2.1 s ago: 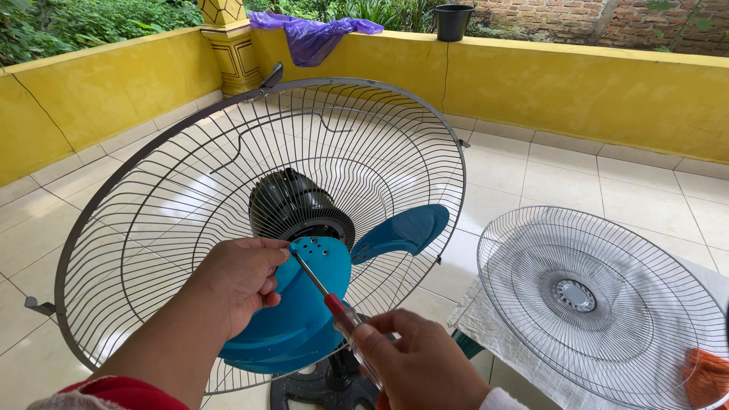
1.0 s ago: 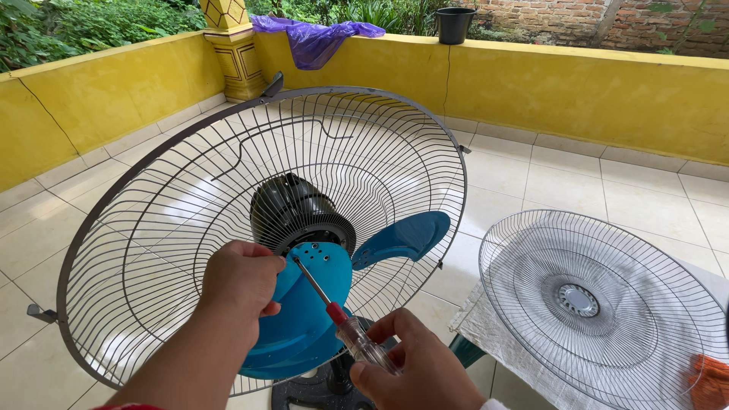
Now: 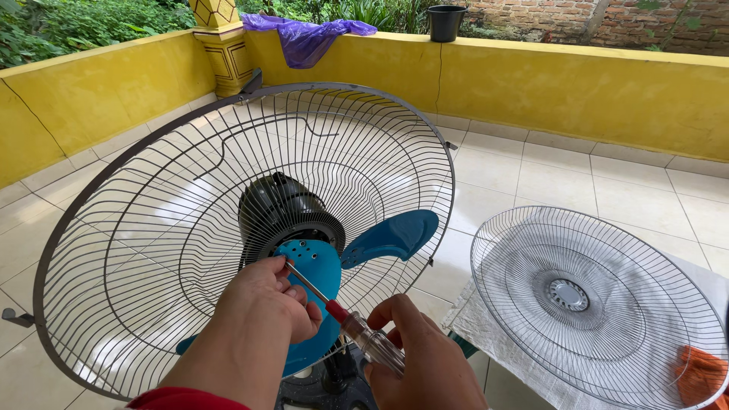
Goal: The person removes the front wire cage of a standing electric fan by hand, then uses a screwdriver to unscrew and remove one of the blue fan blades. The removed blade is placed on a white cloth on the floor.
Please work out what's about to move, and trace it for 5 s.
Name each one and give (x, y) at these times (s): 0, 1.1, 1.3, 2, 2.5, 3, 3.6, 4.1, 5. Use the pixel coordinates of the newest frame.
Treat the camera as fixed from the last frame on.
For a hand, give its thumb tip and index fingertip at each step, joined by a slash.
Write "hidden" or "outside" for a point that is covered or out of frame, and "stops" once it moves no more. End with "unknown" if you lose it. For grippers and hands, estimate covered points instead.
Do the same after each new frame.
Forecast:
screwdriver with clear and red handle: (342, 314) (362, 276) (366, 270) (390, 294) (403, 333) (450, 369) (423, 395) (414, 404) outside
blue fan blade: (310, 287) (477, 390) (477, 390) (477, 390) (477, 390) (477, 390) (477, 390) (477, 390) (471, 386)
left hand: (267, 276)/(289, 283) (290, 270)/(293, 281) (318, 292)/(324, 303) (375, 344)/(381, 357) (398, 362)/(417, 362) (439, 354)/(453, 380) (415, 368)/(431, 395) (407, 388)/(419, 409) (427, 402)/outside
right hand: (366, 376)/(375, 322) (349, 326)/(357, 321) (354, 320)/(357, 305) (385, 351)/(385, 356) (409, 390)/(418, 386) outside/(461, 400) (441, 401)/outside outside/(443, 408) outside/(469, 401)

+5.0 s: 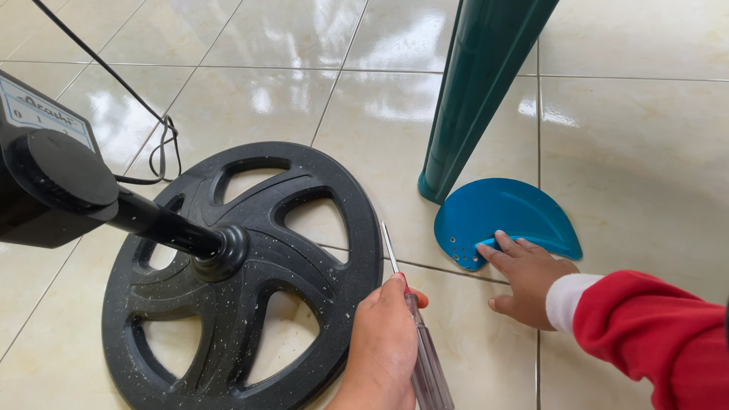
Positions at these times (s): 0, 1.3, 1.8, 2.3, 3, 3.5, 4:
screwdriver with clear and red handle: (413, 310) (389, 327) hidden hidden hidden hidden hidden
blue fan blade: (505, 222) (489, 307) hidden hidden hidden hidden hidden
left hand: (393, 279)/(421, 305) (349, 251)/(408, 286) unknown
right hand: (490, 301)/(481, 244) (526, 286)/(514, 292) unknown

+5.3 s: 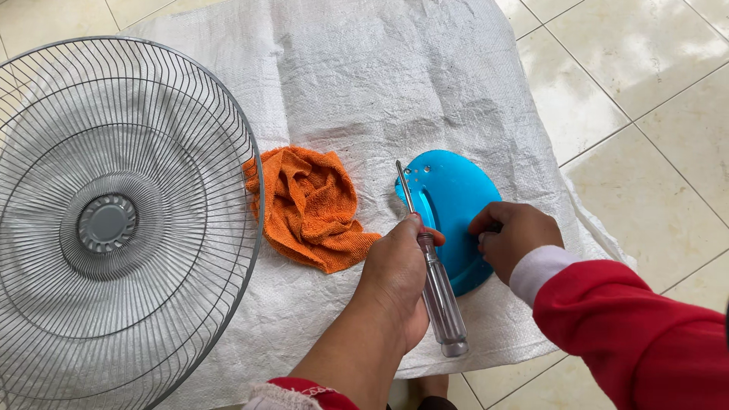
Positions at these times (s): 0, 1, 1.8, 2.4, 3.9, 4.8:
screwdriver with clear and red handle: (432, 262) (416, 276) (288, 377) outside outside outside
left hand: (409, 218)/(440, 240) (395, 234)/(426, 255) (218, 359)/(269, 349) unknown
right hand: (488, 237)/(475, 230) (494, 255)/(475, 238) outside/(315, 357) outside outside outside

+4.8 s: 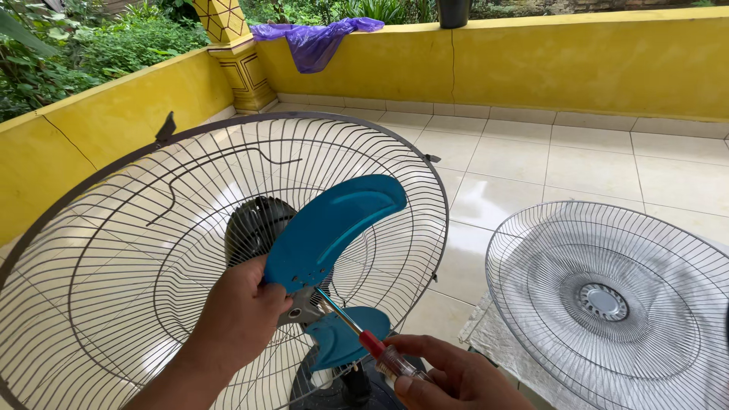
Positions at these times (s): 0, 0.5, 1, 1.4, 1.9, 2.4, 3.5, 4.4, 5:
screwdriver with clear and red handle: (374, 345) (340, 342) (319, 348) (311, 351) (301, 348) (311, 343) (314, 353) (314, 348) (324, 344)
blue fan blade: (328, 225) (298, 224) (250, 227) (234, 231) (228, 230) (234, 226) (236, 231) (234, 234) (221, 235)
blue fan blade: (347, 334) (350, 317) (339, 309) (336, 297) stops
left hand: (287, 280)/(299, 276) (267, 285)/(279, 294) (240, 300)/(255, 302) (236, 304)/(244, 300) (237, 297)/(245, 303) (238, 298)/(249, 302) (242, 297)/(249, 309) (241, 292)/(245, 290) (231, 289)/(244, 292)
right hand: (401, 366)/(394, 349) (359, 361)/(359, 351) (338, 373)/(341, 352) (330, 387)/(330, 351) (320, 358)/(325, 382) (323, 389)/(336, 356) (324, 381)/(353, 374) (326, 386)/(349, 356) (337, 363)/(353, 359)

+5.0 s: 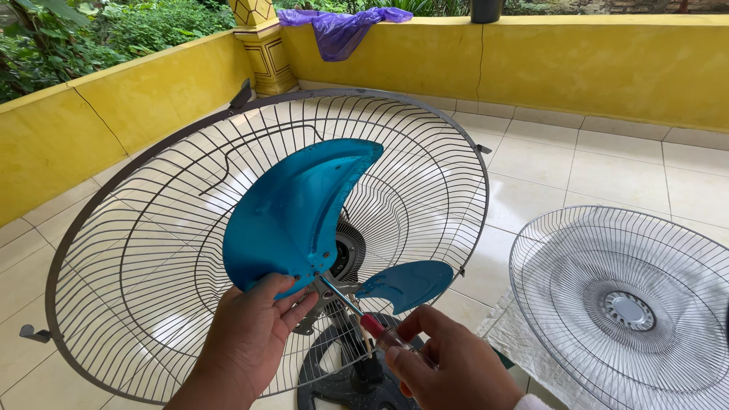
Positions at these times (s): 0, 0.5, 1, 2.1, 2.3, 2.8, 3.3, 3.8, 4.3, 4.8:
screwdriver with clear and red handle: (374, 328) (370, 326) (361, 327) (367, 328) (367, 333) (369, 334) (365, 330) (362, 336) (368, 329) (373, 313)
blue fan blade: (290, 213) (290, 211) (293, 214) (283, 217) (286, 219) (281, 221) (277, 223) (274, 223) (271, 223) (261, 227)
left hand: (289, 267)/(296, 271) (288, 267)/(295, 271) (298, 267)/(292, 260) (295, 275)/(294, 265) (297, 275)/(293, 264) (294, 277)/(291, 265) (291, 278)/(287, 266) (288, 278)/(292, 266) (289, 279)/(285, 264) (282, 282)/(273, 266)
right hand: (389, 348)/(400, 346) (384, 352)/(397, 344) (373, 345)/(380, 340) (383, 333)/(391, 345) (386, 358)/(396, 358) (389, 369)/(403, 356) (382, 367)/(398, 355) (385, 388)/(394, 352) (393, 369)/(407, 352) (394, 348)/(412, 337)

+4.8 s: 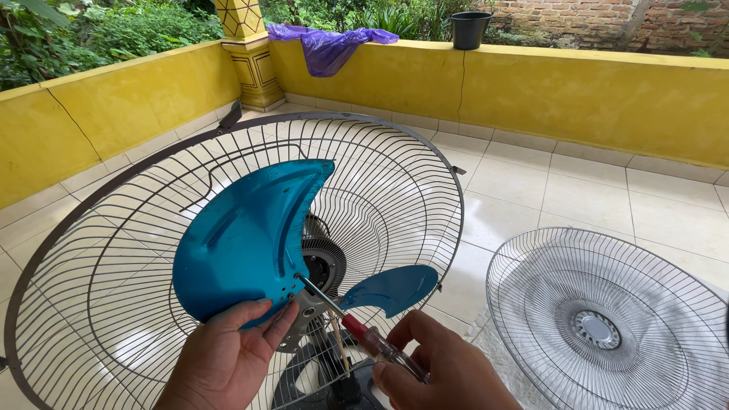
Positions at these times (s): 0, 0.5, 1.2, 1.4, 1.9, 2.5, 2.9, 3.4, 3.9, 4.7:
left hand: (265, 297)/(255, 279) (264, 296)/(255, 277) (268, 297)/(262, 278) (267, 300)/(261, 282) (267, 300)/(261, 283) (268, 299)/(260, 283) (269, 297)/(262, 283) (270, 295)/(267, 280) (272, 297)/(271, 283) (274, 293)/(274, 280)
right hand: (378, 365)/(396, 354) (371, 368)/(389, 345) (381, 351)/(375, 355) (373, 361)/(372, 354) (363, 374)/(374, 346) (384, 362)/(392, 353) (378, 343)/(388, 345) (384, 351)/(386, 354) (383, 351)/(385, 359) (372, 371)/(388, 351)

